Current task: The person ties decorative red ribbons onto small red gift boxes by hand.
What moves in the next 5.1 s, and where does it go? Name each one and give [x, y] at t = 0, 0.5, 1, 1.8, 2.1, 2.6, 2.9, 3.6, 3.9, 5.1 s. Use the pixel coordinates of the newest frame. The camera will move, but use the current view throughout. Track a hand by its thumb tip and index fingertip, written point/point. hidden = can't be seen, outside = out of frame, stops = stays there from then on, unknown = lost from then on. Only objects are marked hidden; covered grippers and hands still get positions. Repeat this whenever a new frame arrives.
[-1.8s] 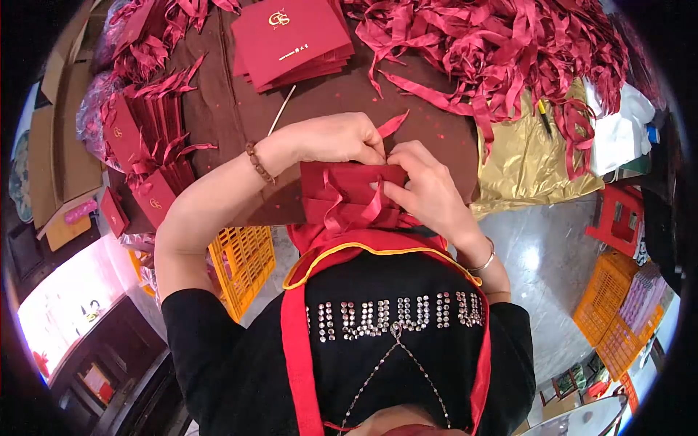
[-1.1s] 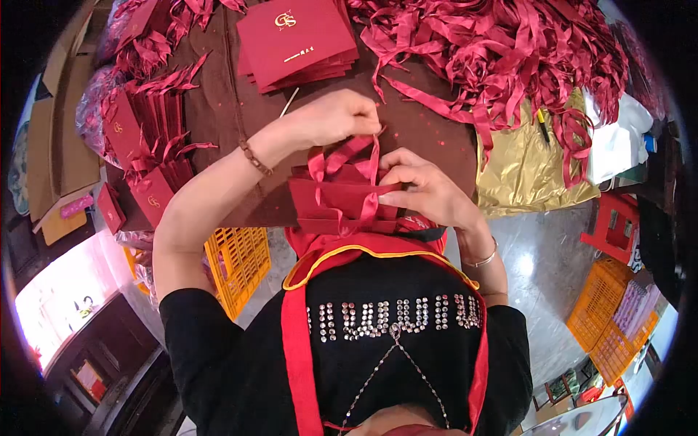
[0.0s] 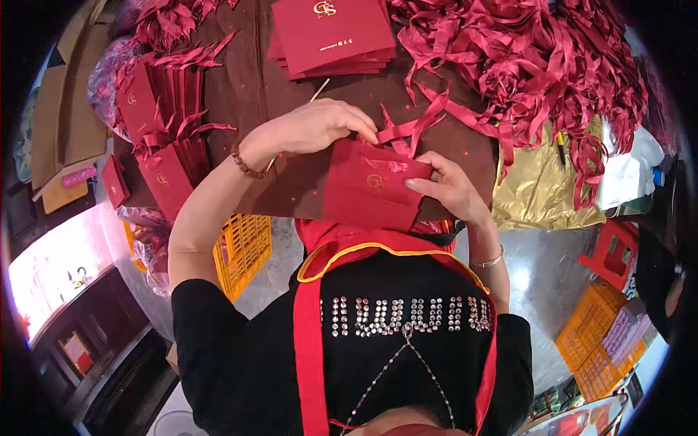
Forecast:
red paper gift bag with gold logo: [374, 187] [370, 185] [378, 194] [379, 196] [365, 188] [363, 182] [371, 176] [217, 112] [113, 168] [156, 174]
red satin ribbon: [384, 166] [380, 160] [394, 158] [390, 163] [374, 169] [375, 154] [387, 148] [251, 69] [212, 98] [156, 155]
left hand: [349, 132]/[368, 137] [350, 122]/[358, 118] [390, 167]/[387, 154] [373, 182]/[384, 173] [350, 123]/[333, 128] [326, 102]/[321, 106] [322, 101]/[337, 112] [159, 159]/[143, 125] [109, 216]/[98, 203] [186, 186]/[158, 156]
right hand: [410, 184]/[409, 173] [406, 181]/[404, 171] [402, 180]/[403, 169] [402, 178]/[401, 172] [401, 186]/[401, 177] [398, 196]/[400, 178] [407, 184]/[410, 165] [425, 153]/[427, 132] [416, 151]/[413, 139] [372, 162]/[367, 153]

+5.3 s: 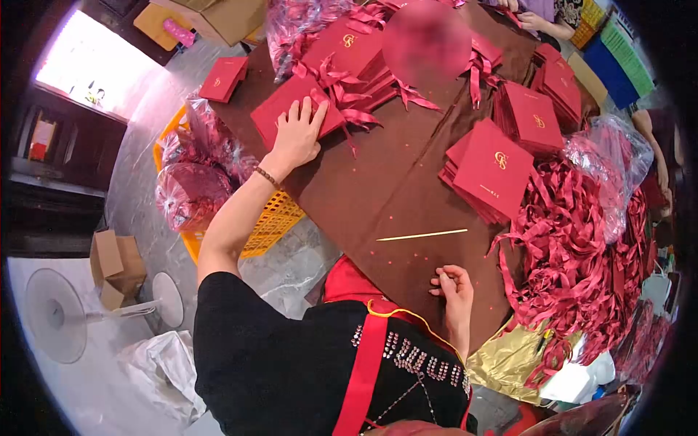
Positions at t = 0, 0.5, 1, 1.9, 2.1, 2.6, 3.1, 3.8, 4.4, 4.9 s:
red satin ribbon: [318, 98] [323, 88] [331, 89] stops
red paper gift bag with gold logo: [494, 169] [494, 169] [494, 171] [451, 270] [452, 271] [463, 275] [463, 275] [463, 275] [463, 275] [460, 282]
red satin ribbon: hidden hidden hidden [512, 287] [510, 290] [509, 313] [511, 302] [464, 241] [426, 244] [394, 225]
left hand: [311, 142]/[324, 102] [338, 121]/[319, 77] [466, 173]/[461, 149] [423, 275]/[439, 240] [425, 274]/[448, 248] [502, 317]/[509, 307] [522, 296]/[533, 284] [479, 160]/[477, 133] [444, 154]/[455, 140] [449, 240]/[464, 226]
right hand: [443, 275]/[444, 267] [444, 278]/[445, 270] [503, 233]/[516, 217] [514, 318]/[520, 318] [512, 321]/[522, 322] [508, 329]/[515, 321] [493, 306]/[501, 300] [474, 309]/[467, 304] [469, 299]/[468, 294] [483, 262]/[488, 252]

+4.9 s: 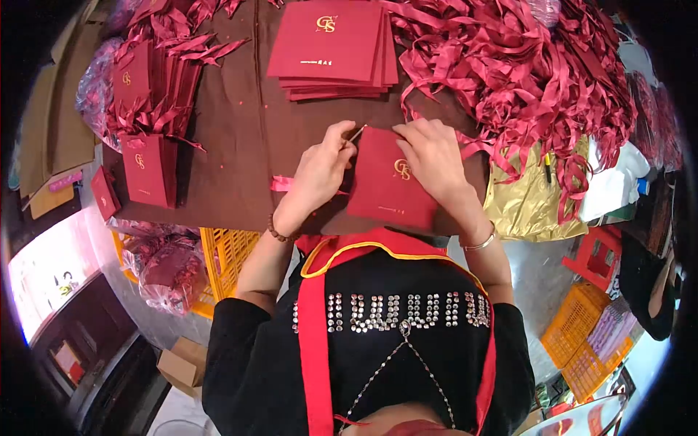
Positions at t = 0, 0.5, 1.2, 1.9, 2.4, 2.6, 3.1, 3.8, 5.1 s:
red paper gift bag with gold logo: [397, 179] [398, 191] [402, 192] [402, 193] [402, 193] [402, 192] [402, 193] [402, 195] [383, 204]
red satin ribbon: [284, 183] [286, 186] [303, 188] [310, 185] [315, 184] [314, 185] [317, 184] [318, 185] [342, 207]
left hand: [345, 151]/[350, 125] [354, 155]/[352, 144] [389, 181]/[390, 170] [383, 160]/[384, 154] [387, 156]/[384, 154] [386, 157]/[382, 155] [384, 162]/[386, 160] [393, 165]/[386, 159] [374, 179]/[372, 179]
right hand: [403, 142]/[399, 129] [404, 157]/[397, 149] [406, 155]/[396, 149] [406, 156]/[397, 149] [407, 156]/[398, 150] [406, 157]/[397, 149] [406, 158]/[395, 154] [402, 160]/[393, 153] [392, 188]/[385, 174]

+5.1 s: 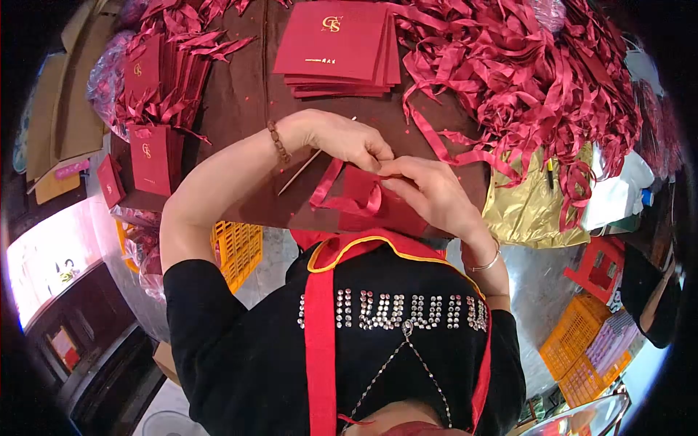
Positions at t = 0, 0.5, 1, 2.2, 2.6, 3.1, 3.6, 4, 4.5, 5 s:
red paper gift bag with gold logo: [382, 202] [380, 200] [384, 196] [398, 194] [393, 194] [400, 195] [391, 190] [390, 189] [393, 191] [395, 193]
red satin ribbon: [340, 203] [332, 220] [361, 218] [350, 200] [329, 168] [349, 179] [370, 161] [370, 158] [411, 178] [378, 156]
left hand: [373, 176]/[371, 177] [392, 147]/[385, 152] [382, 105]/[382, 112] [311, 219]/[340, 223] [306, 144]/[322, 138] [319, 116]/[355, 124] [393, 190]/[397, 179] [401, 186]/[398, 179] [408, 180]/[404, 174] [414, 184]/[405, 183]
right hand: [389, 185]/[383, 171] [386, 183]/[380, 172] [387, 174]/[381, 163] [456, 177]/[454, 163] [439, 173]/[432, 158] [437, 186]/[438, 175] [437, 166]/[422, 171] [427, 183]/[418, 172] [425, 184]/[418, 174] [426, 189]/[425, 178]

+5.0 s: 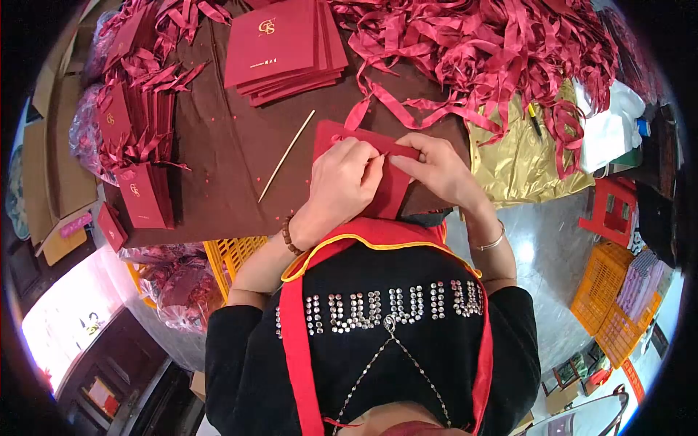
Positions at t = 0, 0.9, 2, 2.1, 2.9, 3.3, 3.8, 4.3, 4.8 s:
red paper gift bag with gold logo: [364, 173] [363, 177] [342, 188] [343, 188] [337, 191] [339, 189] [348, 177] stops
red satin ribbon: [336, 141] [357, 115] [344, 198] [345, 197] [346, 186] [348, 173] [360, 148] [364, 153] [364, 155]
left hand: [380, 160]/[371, 160] [375, 158]/[369, 157] [364, 152]/[358, 148] [364, 154]/[359, 150] [381, 77]/[374, 84] [417, 59]/[413, 66] [351, 116]/[349, 112] [357, 160]/[352, 154] [356, 163]/[355, 156]
right hand: [396, 162]/[394, 152] [394, 162]/[395, 150] [381, 168]/[383, 157] [382, 169]/[384, 157] [375, 172]/[373, 164] [377, 169]/[378, 160] [383, 154]/[382, 149] stops

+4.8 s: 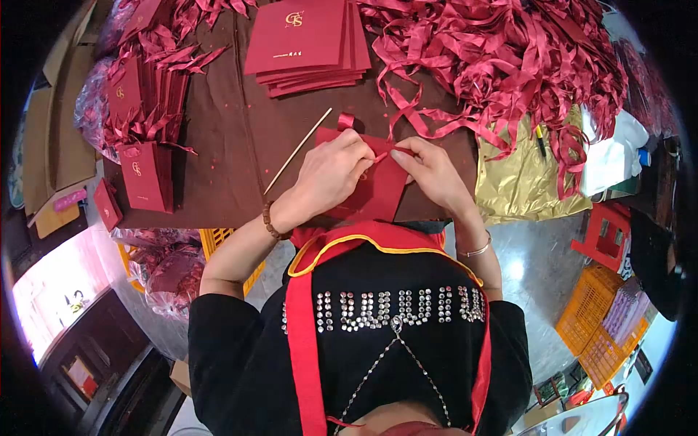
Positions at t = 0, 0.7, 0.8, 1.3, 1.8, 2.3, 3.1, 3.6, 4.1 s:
red paper gift bag with gold logo: [361, 177] [359, 177] [361, 182] [365, 182] [359, 182] [360, 180] [365, 177] [378, 175] [426, 172]
red satin ribbon: [378, 158] [367, 160] [367, 163] [368, 159] [350, 128] [349, 131] [368, 142] [385, 143] [427, 95]
left hand: [370, 164]/[369, 158] [329, 112]/[324, 112] [339, 117]/[332, 117] [347, 132]/[339, 135] [341, 127]/[337, 128] [333, 122]/[329, 123] [312, 113]/[308, 112] [335, 154]/[321, 125] [379, 176]/[379, 152]
right hand: [395, 156]/[391, 153] [399, 156]/[395, 157] [399, 157]/[396, 157] [392, 162]/[391, 149] [351, 154]/[353, 146] [360, 143]/[367, 142] [414, 140]/[420, 121] [424, 161]/[429, 140] [421, 107]/[397, 98]

